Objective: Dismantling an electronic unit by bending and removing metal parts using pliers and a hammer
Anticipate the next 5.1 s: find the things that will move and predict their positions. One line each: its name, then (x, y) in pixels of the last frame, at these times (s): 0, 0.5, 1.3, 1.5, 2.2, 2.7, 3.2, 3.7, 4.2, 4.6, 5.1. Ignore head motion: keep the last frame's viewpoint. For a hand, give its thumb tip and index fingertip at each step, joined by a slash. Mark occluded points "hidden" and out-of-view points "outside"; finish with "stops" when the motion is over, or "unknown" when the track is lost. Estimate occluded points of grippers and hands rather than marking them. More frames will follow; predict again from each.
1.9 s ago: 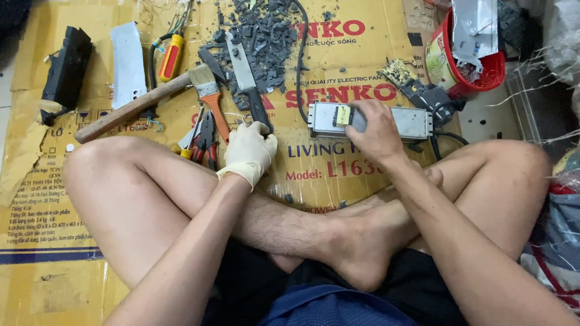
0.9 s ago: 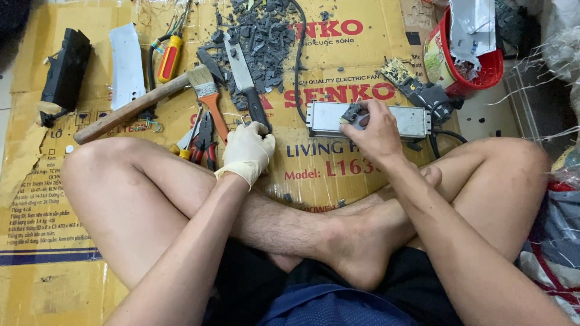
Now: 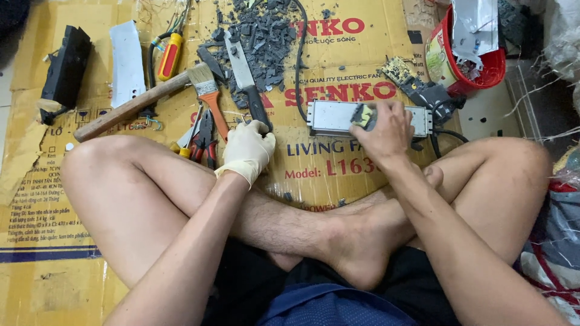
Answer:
small grey transformer with yellow tape: (364, 117) (354, 114) (350, 112) (349, 112) (349, 114) (355, 110) (352, 113) (350, 112) (350, 113) (356, 113) (377, 104)
thin metal pick tool: (236, 113) (269, 115) (328, 120) (328, 118) (330, 115) (337, 115) (343, 114) (316, 117) (329, 118) stops
left hand: (270, 136)/(267, 133) (266, 146)/(266, 131) (316, 121)/(319, 120) (320, 121)/(322, 120) (323, 120)/(325, 123) (338, 106)/(337, 107) (341, 125)/(344, 123) (311, 123)/(316, 121) (322, 120)/(325, 117) (344, 114)/(343, 122) (320, 122)/(327, 125)
right hand: (354, 126)/(369, 108) (346, 117)/(349, 101) (344, 123)/(347, 105) (342, 124)/(344, 107) (343, 124)/(343, 107) (345, 125)/(346, 110) (348, 124)/(349, 106) (346, 123)/(344, 105) (347, 122)/(346, 106) (351, 123)/(347, 105) (374, 111)/(379, 94)

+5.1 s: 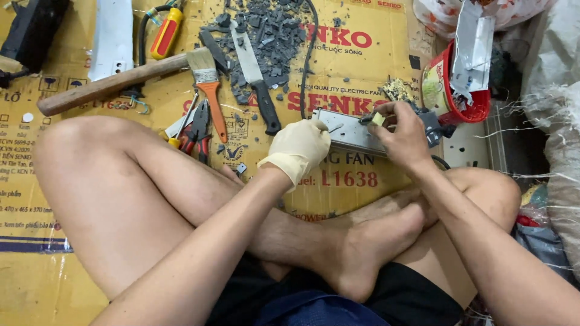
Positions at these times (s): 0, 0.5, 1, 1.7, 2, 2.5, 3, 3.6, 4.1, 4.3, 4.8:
small grey transformer with yellow tape: (376, 120) (360, 135) (368, 137) (360, 135) (357, 133) (355, 134) (358, 138) (354, 129) (351, 124) (353, 123) (361, 125)
thin metal pick tool: (333, 129) (344, 135) (344, 133) (343, 130) (343, 129) hidden hidden (345, 122) (343, 121) (342, 120) (347, 116)
left hand: (324, 132)/(327, 134) (337, 139)/(341, 138) (363, 126)/(351, 139) (344, 134)/(341, 139) (336, 138)/(338, 138) (340, 132)/(333, 137) (350, 139)/(348, 141) (336, 129)/(336, 132) (333, 119)/(327, 120) (333, 119)/(326, 120) (341, 117)/(336, 118)
right hand: (372, 127)/(379, 110) (359, 149)/(367, 112) (357, 147)/(358, 125) (347, 143)/(353, 128) (344, 144)/(351, 126) (341, 144)/(350, 126) (346, 144)/(352, 129) (346, 143)/(360, 121) (344, 132)/(347, 111) (347, 132)/(353, 113) (358, 136)/(362, 128)

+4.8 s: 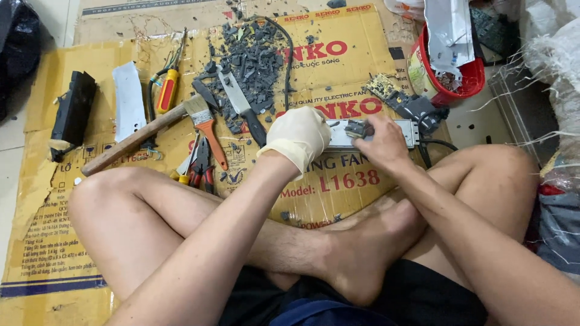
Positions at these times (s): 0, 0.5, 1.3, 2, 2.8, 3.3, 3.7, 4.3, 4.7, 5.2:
small grey transformer with yellow tape: (359, 129) (353, 128) (352, 126) (346, 128) (347, 130) (351, 127) (355, 126) (351, 125) (349, 129) (347, 126)
left hand: (325, 128)/(324, 130) (335, 126)/(332, 127) (331, 121)/(325, 123) (322, 122)/(314, 125) (321, 120)/(313, 126) (321, 125)/(312, 127) (328, 119)/(321, 120) (327, 111)/(326, 118) (337, 136)/(338, 140) (340, 139)/(343, 144)
right hand: (357, 140)/(361, 132) (351, 139)/(350, 123) (346, 136)/(353, 125) (340, 138)/(348, 120) (339, 135)/(351, 101) (347, 118)/(357, 126) (363, 116)/(360, 110) (344, 133)/(352, 123) (343, 136)/(350, 126) (347, 133)/(351, 126)

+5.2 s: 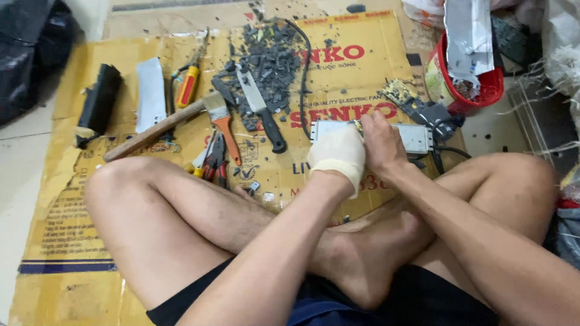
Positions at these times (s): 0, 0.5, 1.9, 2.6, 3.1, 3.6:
thin metal pick tool: hidden hidden (310, 98) (338, 128) (342, 134) (343, 131)
left hand: (352, 139)/(354, 144) (346, 136)/(353, 137) (320, 116)/(313, 114) (331, 132)/(330, 132) (333, 135)/(332, 134) (330, 133)/(327, 137)
right hand: (359, 134)/(363, 128) (362, 136)/(369, 125) (353, 142)/(355, 130) (353, 134)/(351, 120) (356, 141)/(360, 123) (355, 140)/(363, 126)

